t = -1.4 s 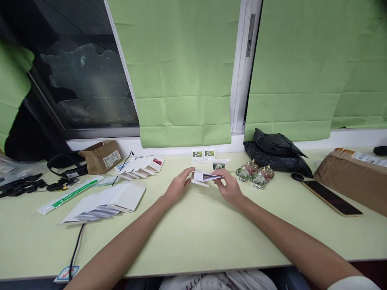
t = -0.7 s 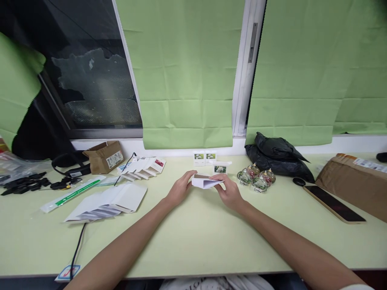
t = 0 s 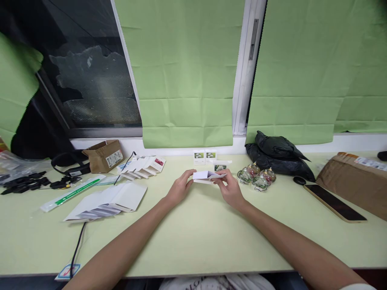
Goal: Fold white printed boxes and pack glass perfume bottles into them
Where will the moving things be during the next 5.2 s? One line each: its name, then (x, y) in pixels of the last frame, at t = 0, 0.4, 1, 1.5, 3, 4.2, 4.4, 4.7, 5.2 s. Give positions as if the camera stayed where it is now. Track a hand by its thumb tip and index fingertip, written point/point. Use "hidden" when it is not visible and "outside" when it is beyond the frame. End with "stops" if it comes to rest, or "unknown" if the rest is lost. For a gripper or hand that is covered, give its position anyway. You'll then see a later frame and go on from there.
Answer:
white printed perfume box: (206, 177) (206, 176) (205, 177) (206, 175) (210, 178) (209, 184) stops
left hand: (192, 181)/(196, 172) (191, 180)/(195, 171) (193, 180)/(197, 171) (194, 181)/(195, 171) (193, 184)/(200, 180) (196, 186)/(201, 176) stops
right hand: (216, 178)/(216, 176) (216, 177)/(217, 175) (216, 179)/(215, 176) (218, 177)/(216, 173) (220, 178)/(217, 172) (216, 183)/(211, 184) stops

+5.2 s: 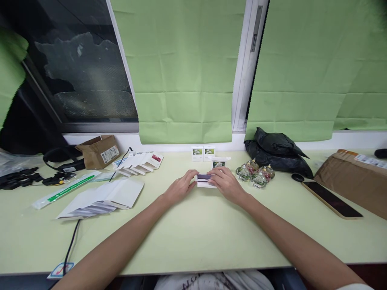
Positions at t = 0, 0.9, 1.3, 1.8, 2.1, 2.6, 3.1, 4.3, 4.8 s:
white printed perfume box: (205, 180) (204, 177) (204, 176) (204, 178) (203, 179) (205, 179) (205, 182) (206, 184) (199, 175)
left hand: (195, 183)/(200, 174) (193, 182)/(198, 173) (194, 181)/(197, 171) (201, 185)/(196, 170) (199, 182)/(195, 167) (201, 185)/(198, 175) (204, 190)/(199, 176) (202, 187)/(199, 172) (197, 178)/(192, 172)
right hand: (211, 182)/(208, 181) (210, 186)/(209, 181) (213, 181)/(209, 180) (212, 179)/(211, 168) (213, 177)/(211, 167) (212, 179)/(210, 171) (211, 182)/(211, 166) (209, 183)/(210, 176) (210, 182)/(212, 164)

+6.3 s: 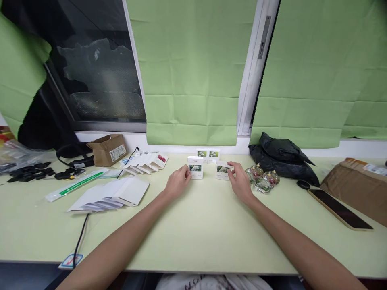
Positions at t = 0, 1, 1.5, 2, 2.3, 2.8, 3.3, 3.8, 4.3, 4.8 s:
white printed perfume box: (223, 170) (212, 184) (213, 186) (214, 181) (215, 180) stops
plain white cardboard blank: (135, 191) (135, 191) (135, 191) (135, 191) (135, 191) (155, 191) (178, 203) (181, 207) (181, 207) (188, 204)
left hand: (189, 174)/(188, 176) (206, 189)/(201, 178) (207, 193)/(203, 188) (199, 195)/(195, 184) (169, 181)/(166, 176) (178, 182)/(175, 179) (201, 188)/(196, 189) (203, 189)/(198, 192) (200, 181)/(198, 186) (203, 178)/(202, 182)
right hand: (231, 171)/(228, 164) (222, 179)/(216, 174) (223, 180)/(218, 173) (223, 177)/(219, 175) (223, 176)/(221, 172) (220, 178)/(223, 168) (221, 178)/(226, 167) (213, 197)/(211, 197) (201, 213)/(193, 202) (200, 205)/(201, 202)

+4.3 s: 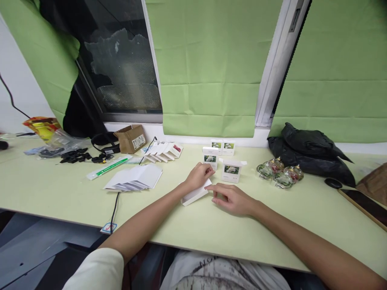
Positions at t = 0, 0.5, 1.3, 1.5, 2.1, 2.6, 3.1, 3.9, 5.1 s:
plain white cardboard blank: (197, 193) (204, 191) (212, 180) (210, 179) (210, 178) (211, 177) (217, 172) (217, 167) (218, 180)
left hand: (214, 171)/(212, 175) (218, 168)/(216, 172) (208, 167)/(209, 174) (204, 163)/(206, 171) (202, 161)/(208, 166) (204, 164)/(204, 161) (217, 182)/(217, 181) (215, 177)/(212, 185) (222, 196)/(223, 187)
right hand: (215, 201)/(207, 190) (214, 193)/(215, 190) (223, 184)/(219, 177) (217, 192)/(216, 179) (216, 203)/(218, 182) (221, 186)/(220, 180) (226, 182)/(226, 174) (237, 171)/(229, 168) (225, 177)/(228, 188)

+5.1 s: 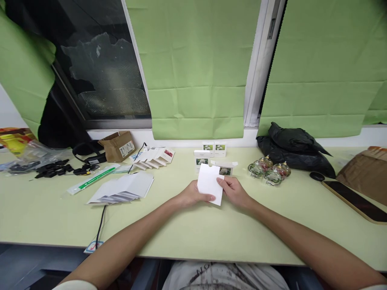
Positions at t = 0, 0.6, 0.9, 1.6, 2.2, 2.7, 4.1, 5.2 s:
plain white cardboard blank: (210, 184) (205, 175) (206, 175) (211, 177) (214, 180) (215, 179) (214, 181) (216, 183)
left hand: (216, 199)/(217, 189) (211, 182)/(212, 180) (207, 176)/(207, 183) (208, 188)/(207, 180) (213, 195)/(207, 187) (211, 189)/(208, 177) (195, 183)/(206, 186) (203, 181)/(207, 174)
right hand: (218, 179)/(222, 190) (214, 186)/(213, 193) (214, 183)/(212, 191) (217, 182)/(223, 187) (219, 184)/(221, 177) (220, 181)/(222, 179) (225, 182)/(220, 178) (225, 179)/(221, 175)

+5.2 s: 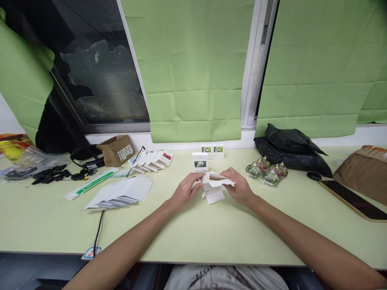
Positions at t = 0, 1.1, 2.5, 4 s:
left hand: (201, 184)/(205, 176) (212, 201)/(213, 185) (200, 179)/(200, 185) (200, 180)/(203, 183)
right hand: (223, 181)/(219, 177) (224, 174)/(223, 175) (224, 175)/(220, 174) (223, 182)/(212, 182)

